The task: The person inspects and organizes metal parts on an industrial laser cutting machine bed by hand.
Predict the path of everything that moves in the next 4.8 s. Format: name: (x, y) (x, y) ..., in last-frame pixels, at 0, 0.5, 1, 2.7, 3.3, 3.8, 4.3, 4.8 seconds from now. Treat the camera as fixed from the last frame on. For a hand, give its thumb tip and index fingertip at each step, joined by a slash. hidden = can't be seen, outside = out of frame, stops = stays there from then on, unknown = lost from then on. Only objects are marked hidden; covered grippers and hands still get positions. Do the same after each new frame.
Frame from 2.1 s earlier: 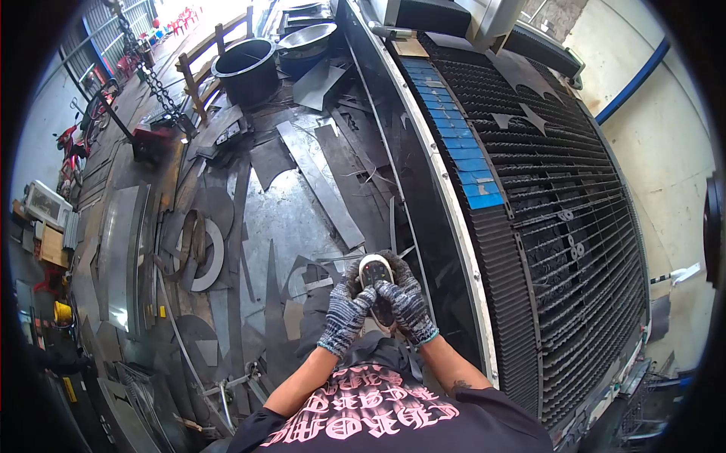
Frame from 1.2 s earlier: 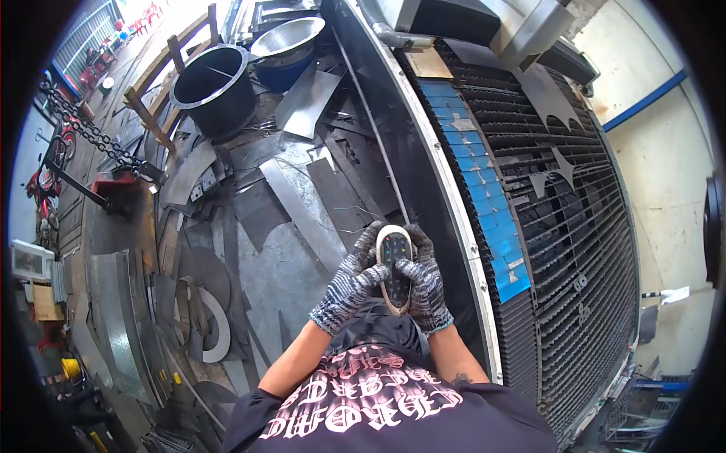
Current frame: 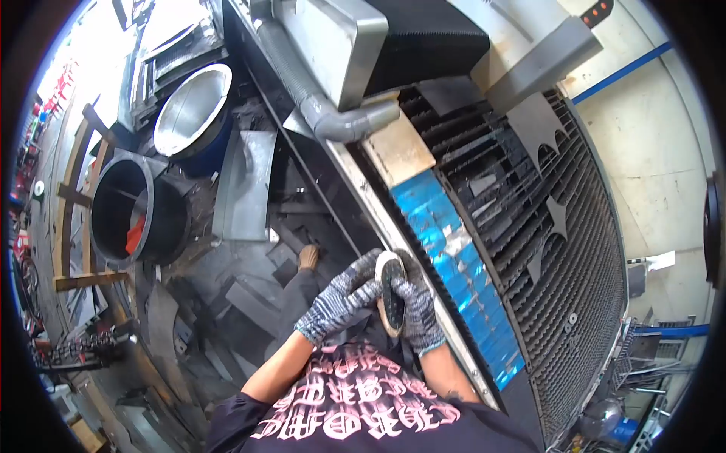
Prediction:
white oval remote control with black keypad: (391, 293) (389, 212) (416, 172) hidden (453, 209) (504, 195) (512, 195) (505, 211)
left hand: (379, 286)/(378, 257) (337, 50)/(337, 43) (386, 25)/(385, 9) unknown
right hand: (393, 280)/(396, 255) (400, 196)/(399, 189) (425, 163)/(439, 158) unknown

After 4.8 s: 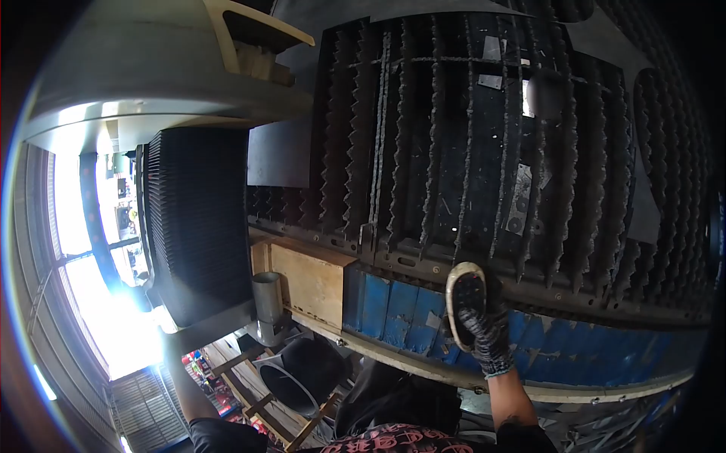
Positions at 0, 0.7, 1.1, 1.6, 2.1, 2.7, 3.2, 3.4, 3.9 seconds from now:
white oval remote control with black keypad: (467, 306) (449, 311) (440, 312) (433, 309) (422, 318) stops
right hand: (461, 303)/(470, 272) (444, 316)/(454, 281) (433, 316)/(450, 277) (429, 324)/(438, 286) (412, 346)/(421, 298) (403, 341)/(413, 294) (405, 341)/(421, 287) (404, 341)/(415, 290) (417, 333)/(428, 286)

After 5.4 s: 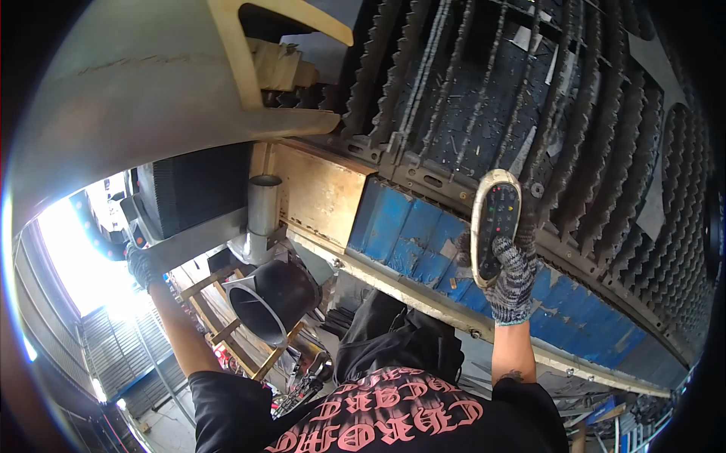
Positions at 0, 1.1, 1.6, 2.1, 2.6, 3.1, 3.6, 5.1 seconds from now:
white oval remote control with black keypad: (496, 228) (499, 234) (494, 241) (484, 258) (449, 266) (356, 276) (353, 284) (279, 320)
left hand: (128, 244)/(134, 242) (137, 241)/(137, 239) (129, 245)/(137, 243) (131, 249)/(139, 249) (135, 257)/(141, 251) (142, 272)/(138, 269) (141, 257)/(137, 252) (121, 210)/(121, 205)
right hand: (500, 245)/(502, 199) (493, 250)/(493, 213) (488, 258)/(495, 213) (477, 266)/(485, 227) (442, 264)/(445, 242) (353, 285)/(352, 259) (347, 291)/(342, 269) (271, 324)/(281, 295)

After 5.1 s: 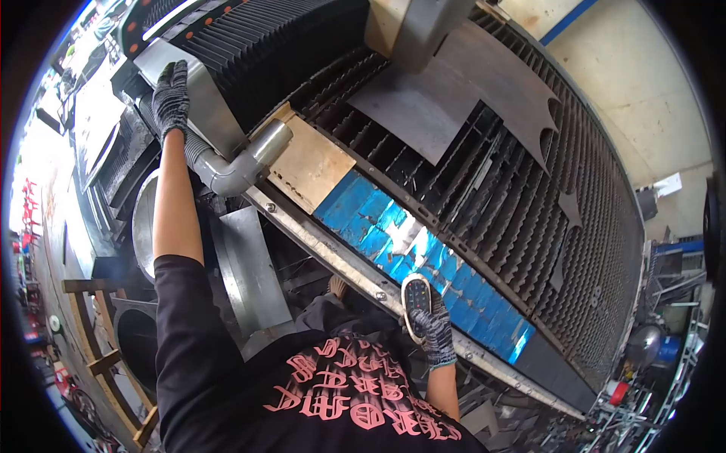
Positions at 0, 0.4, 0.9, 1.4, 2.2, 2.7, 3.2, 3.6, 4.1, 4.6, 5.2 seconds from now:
white oval remote control with black keypad: (419, 308) (423, 320) (432, 317) (422, 318) (500, 276) (526, 279) (530, 291) stops
left hand: (181, 66)/(169, 66) (167, 77)/(160, 70) (176, 69)/(169, 59) (252, 126)/(243, 102) (281, 141)/(266, 125) (270, 151)/(251, 134) (257, 150)/(237, 135) (265, 151)/(242, 133) (277, 153)/(249, 137) (250, 155)/(229, 137) (252, 152)/(227, 137)
right hand: (414, 311)/(422, 284) (419, 323)/(427, 303) (436, 322)/(429, 306) (425, 320)/(419, 306) (501, 283)/(501, 265) (531, 278)/(524, 264) (536, 289)/(530, 276) stops

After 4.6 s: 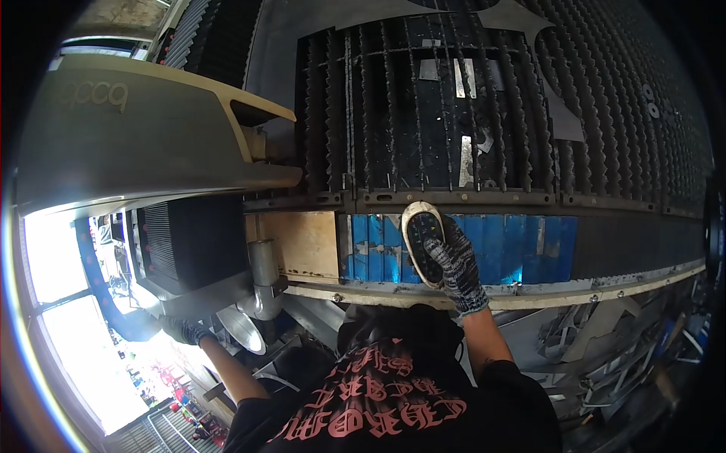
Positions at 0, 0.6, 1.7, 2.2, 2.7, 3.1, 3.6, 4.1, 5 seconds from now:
white oval remote control with black keypad: (425, 243) (428, 246) (430, 244) (432, 240) (433, 240) (433, 238) (441, 237) (443, 241) (374, 331)
left hand: (171, 315)/(161, 316) (172, 312)/(162, 315) (166, 312)/(162, 314) (168, 316)/(159, 316) (163, 313)/(160, 318) (164, 317)/(163, 319) (159, 318)/(161, 316) (160, 315)/(160, 315) (160, 302)/(153, 302)
right hand: (426, 241)/(427, 217) (428, 240)/(428, 220) (431, 240)/(432, 217) (429, 250)/(433, 213) (430, 247)/(435, 216) (430, 243)/(434, 214) (440, 241)/(443, 213) (441, 246)/(445, 215) (366, 336)/(371, 305)

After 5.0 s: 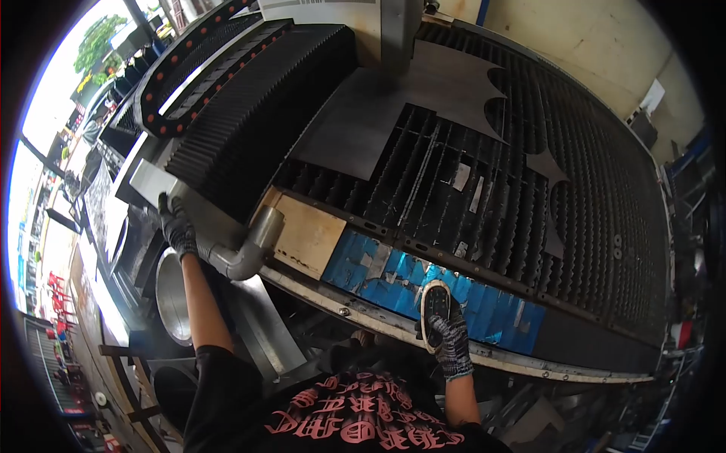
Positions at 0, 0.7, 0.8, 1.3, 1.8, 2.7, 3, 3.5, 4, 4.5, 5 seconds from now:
white oval remote control with black keypad: (436, 316) (392, 354) (388, 355) (377, 362) (382, 362) (427, 309) (457, 299) (460, 305) (476, 291) (476, 289) (487, 289)
left hand: (173, 198)/(162, 193) (315, 388)/(314, 389) (309, 380)/(307, 379) (303, 324)/(305, 324) (342, 332)/(340, 331) (417, 300)/(405, 273) (453, 292)/(436, 265) (460, 301)/(442, 275) (390, 330)/(383, 327) (377, 337)/(370, 338) (389, 343)/(381, 338)
right hand: (432, 316)/(438, 294) (388, 354)/(394, 334) (386, 352)/(392, 332) (373, 363)/(379, 341) (381, 362)/(388, 340) (436, 316)/(439, 281) (462, 302)/(462, 271) (464, 298)/(455, 281) (479, 283)/(471, 271) (488, 288)/(477, 270) (501, 281)/(485, 268)

